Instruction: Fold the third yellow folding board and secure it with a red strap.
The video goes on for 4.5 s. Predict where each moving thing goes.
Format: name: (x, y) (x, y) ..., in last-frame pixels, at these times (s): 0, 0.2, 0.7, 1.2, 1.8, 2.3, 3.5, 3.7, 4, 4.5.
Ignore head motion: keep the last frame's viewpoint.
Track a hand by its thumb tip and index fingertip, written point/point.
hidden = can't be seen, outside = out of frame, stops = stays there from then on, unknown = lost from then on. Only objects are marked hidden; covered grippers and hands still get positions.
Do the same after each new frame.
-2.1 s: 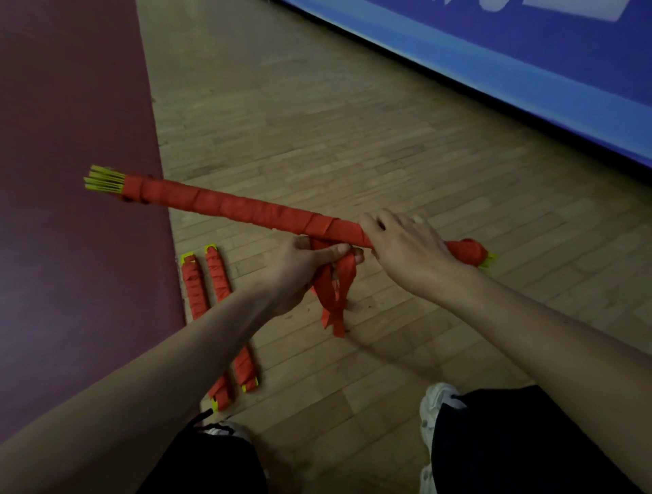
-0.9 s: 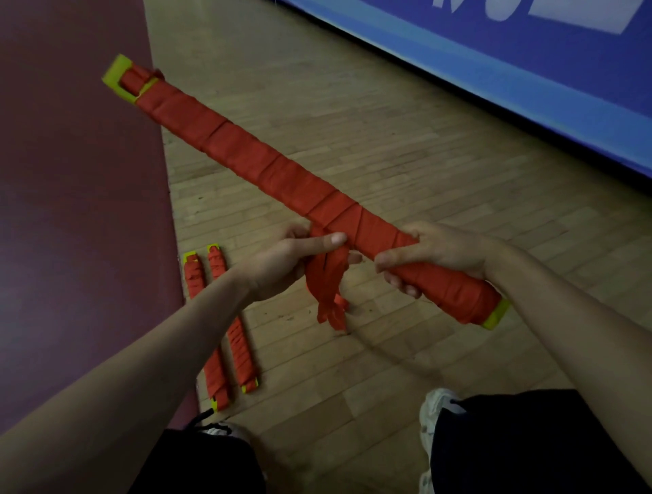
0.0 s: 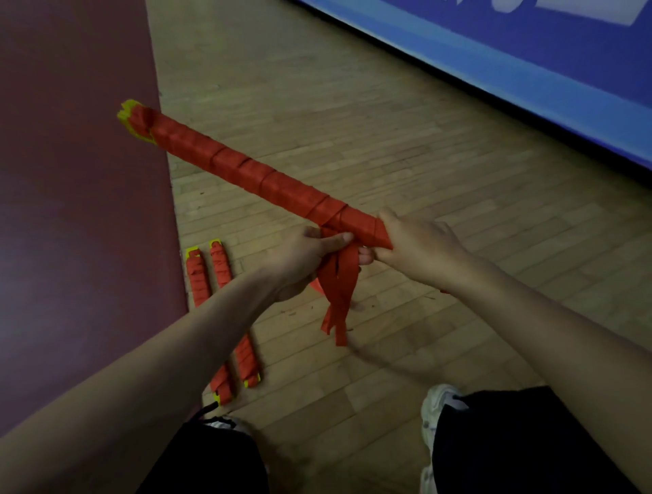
yellow folding board wrapped in red strap: (297, 198) (285, 212) (282, 199) (294, 193) (330, 168) (288, 197) (274, 170) (278, 163) (303, 154) (261, 191)
left hand: (353, 238)/(365, 249) (351, 251)/(364, 246) (338, 215)/(350, 231) (346, 212)/(356, 230) (358, 241)/(367, 255) (357, 227)/(372, 237) (342, 219)/(358, 235) (341, 208)/(357, 224) (350, 226)/(360, 234) (346, 232)/(357, 230)
right hand: (363, 243)/(376, 222) (380, 233)/(371, 208) (355, 266)/(362, 233) (386, 265)/(379, 258) (386, 239)/(391, 224) (381, 233)/(379, 198) (386, 269)/(378, 262) (380, 255)/(377, 248) (378, 238)/(379, 224) (370, 228)/(368, 196)

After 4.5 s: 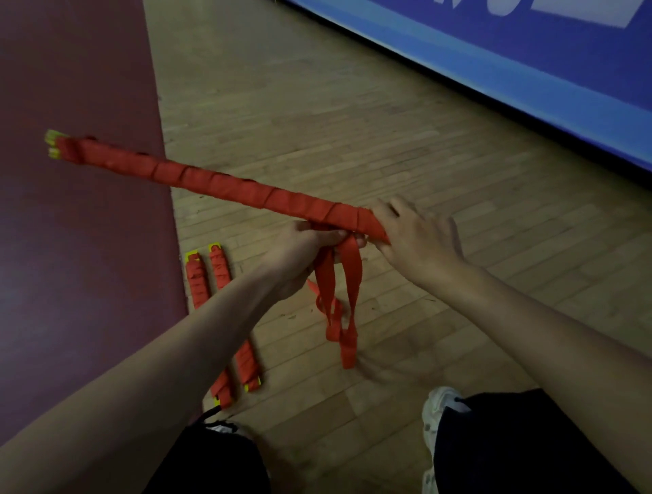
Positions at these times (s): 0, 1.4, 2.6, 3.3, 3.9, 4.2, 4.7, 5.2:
yellow folding board wrapped in red strap: (260, 196) (286, 163) (207, 166) (259, 157) (264, 172) (217, 187) (202, 176) (232, 152)
left hand: (345, 235)/(356, 234) (353, 240)/(364, 248) (340, 212)/(348, 217) (342, 223)/(356, 236) (353, 233)/(362, 243) (357, 233)/(363, 230) (342, 188)/(349, 203) (360, 216)/(370, 226)
right hand: (369, 231)/(367, 200) (381, 239)/(384, 213) (360, 239)/(366, 196) (362, 246)/(364, 241) (358, 231)/(375, 207) (378, 225)/(378, 193) (358, 238)/(372, 182) (378, 233)/(367, 252)

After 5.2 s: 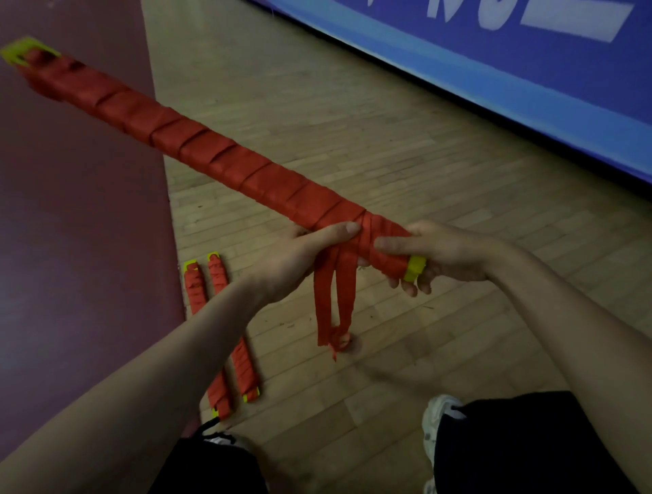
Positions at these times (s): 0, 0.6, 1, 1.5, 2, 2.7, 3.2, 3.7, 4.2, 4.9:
yellow folding board wrapped in red strap: (232, 166) (250, 169) (261, 161) (226, 204) (205, 173) (226, 160) (271, 170) (234, 158) (233, 175) (199, 291)
left hand: (357, 227)/(367, 237) (355, 235)/(368, 242) (355, 230)/(368, 240) (348, 223)/(361, 235) (341, 206)/(353, 217) (348, 209)/(360, 223) (366, 263)/(375, 283) (368, 273)/(372, 284) (340, 199)/(316, 198) (338, 279)/(335, 263)
right hand: (375, 243)/(364, 262) (368, 224)/(372, 225) (362, 222)/(385, 214) (358, 229)/(366, 202) (355, 203)/(373, 195) (358, 213)/(366, 227) (375, 201)/(377, 214) (373, 199)/(383, 214) (376, 200)/(387, 214) (374, 235)/(358, 244)

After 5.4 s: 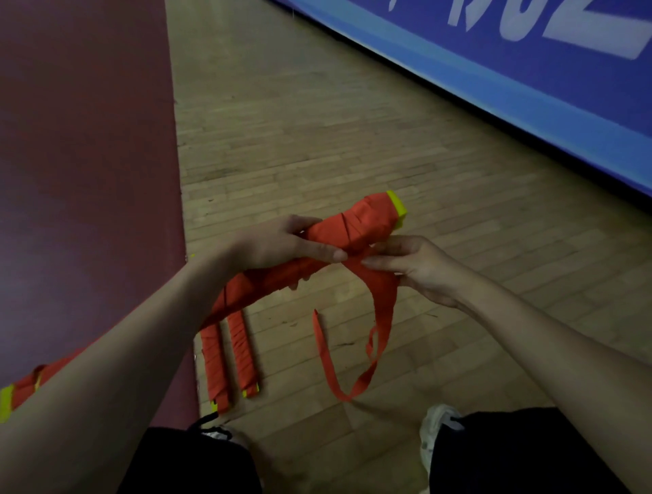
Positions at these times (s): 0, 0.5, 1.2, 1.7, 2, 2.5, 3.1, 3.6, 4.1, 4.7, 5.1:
yellow folding board wrapped in red strap: (232, 293) (246, 291) (237, 306) (280, 304) (280, 302) (264, 296) (269, 309) (275, 317) (276, 306) (270, 291) (286, 290)
left hand: (348, 256)/(344, 248) (345, 262)/(324, 244) (351, 262)/(341, 228) (336, 226)/(344, 275) (339, 241)/(337, 270) (331, 235)/(327, 254) (355, 251)/(330, 247) (358, 253)/(342, 266) (325, 257)/(337, 287) (325, 231)/(320, 256) (358, 248)/(330, 241)
right hand: (361, 265)/(357, 257) (360, 264)/(362, 266) (367, 221)/(384, 246) (365, 218)/(376, 253) (367, 221)/(373, 245) (359, 261)/(362, 259) (356, 222)/(372, 255) (360, 228)/(380, 254) (365, 220)/(375, 248) (351, 247)/(364, 258) (356, 225)/(371, 263)

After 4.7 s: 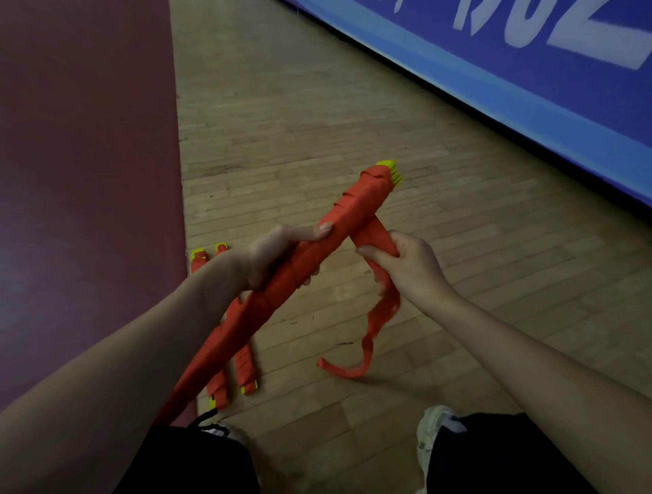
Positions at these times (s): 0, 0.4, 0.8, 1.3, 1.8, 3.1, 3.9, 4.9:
yellow folding board wrapped in red strap: (277, 287) (293, 287) (303, 303) (292, 287) (285, 281) (307, 288) (286, 273) (294, 270)
left hand: (333, 229)/(328, 254) (365, 247)/(336, 239) (372, 265)/(345, 245) (331, 230)/(326, 277) (328, 224)/(322, 261) (361, 239)/(351, 252) (327, 225)/(329, 261) (370, 257)/(340, 229)
right hand: (358, 246)/(371, 257) (365, 224)/(378, 263) (361, 215)/(378, 246) (367, 217)/(369, 238) (369, 242)/(368, 260) (383, 214)/(398, 238) (371, 242)/(373, 251) (375, 205)/(379, 246)

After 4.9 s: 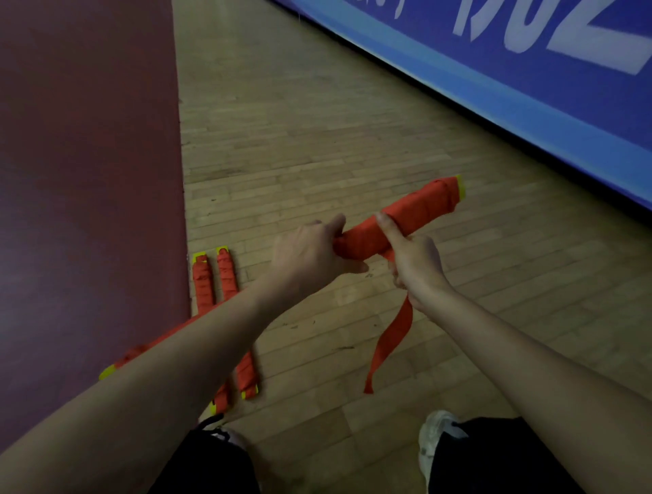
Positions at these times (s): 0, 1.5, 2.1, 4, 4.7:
yellow folding board wrapped in red strap: (295, 275) (323, 272) (319, 286) (343, 252) (351, 262)
left hand: (371, 262)/(342, 234) (360, 236)/(355, 247) (370, 247)/(365, 252) (341, 228)/(352, 263) (376, 253)/(361, 258)
right hand: (377, 210)/(381, 251) (382, 232)/(376, 247) (376, 213)/(381, 242) (379, 211)/(378, 224) (372, 218)/(370, 251)

